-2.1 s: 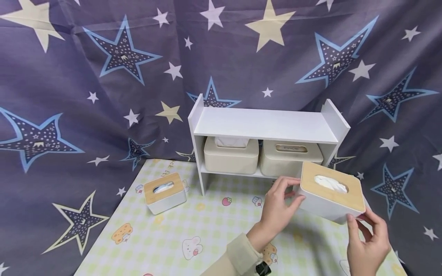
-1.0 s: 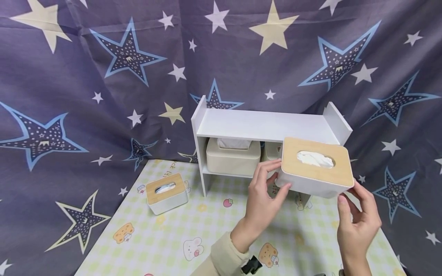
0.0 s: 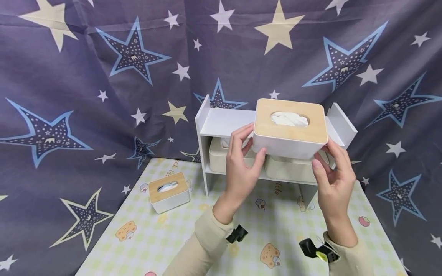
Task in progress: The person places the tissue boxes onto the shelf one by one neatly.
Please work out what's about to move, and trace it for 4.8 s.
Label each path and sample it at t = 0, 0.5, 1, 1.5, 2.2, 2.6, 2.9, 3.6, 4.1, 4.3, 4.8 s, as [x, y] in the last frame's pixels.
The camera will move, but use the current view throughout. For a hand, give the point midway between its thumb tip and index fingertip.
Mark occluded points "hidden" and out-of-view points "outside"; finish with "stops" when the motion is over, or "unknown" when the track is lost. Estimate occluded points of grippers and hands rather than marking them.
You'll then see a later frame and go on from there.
white tissue box with wooden lid and white tissues: [290, 129] [265, 114] [249, 111] [241, 112] stops
left hand: [254, 137] [232, 122] [218, 117] [212, 116] [210, 115] [211, 115] [210, 117] [210, 134] [208, 150] [203, 157] [177, 170]
right hand: [312, 149] [286, 131] [268, 125] [257, 124] [255, 123] [254, 125] [254, 127] [250, 144] [237, 162] [230, 170] [209, 183]

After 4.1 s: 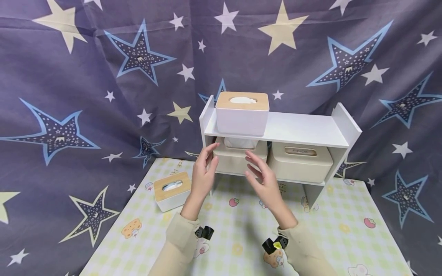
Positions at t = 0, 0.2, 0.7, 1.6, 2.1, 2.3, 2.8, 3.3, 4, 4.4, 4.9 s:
white tissue box with wooden lid and blue-wrapped tissues: [173, 192] [173, 192] [173, 192] [173, 192] [172, 191] [172, 191] [176, 192] [182, 196] [198, 193] [214, 192] [238, 184]
left hand: [212, 150] [207, 156] [182, 169] [150, 189] [155, 195] [156, 196] [158, 196] [161, 199] [173, 200] [187, 198] [209, 192]
right hand: [240, 162] [233, 169] [213, 182] [189, 194] [185, 193] [186, 193] [191, 194] [197, 194] [216, 194] [233, 194] [261, 191]

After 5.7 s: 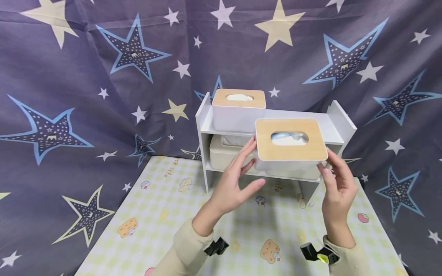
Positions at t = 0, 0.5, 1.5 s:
white tissue box with wooden lid and blue-wrapped tissues: [289, 145] [306, 118] [306, 114]
left hand: [254, 160] [273, 129] [277, 118]
right hand: [319, 159] [332, 128] [324, 120]

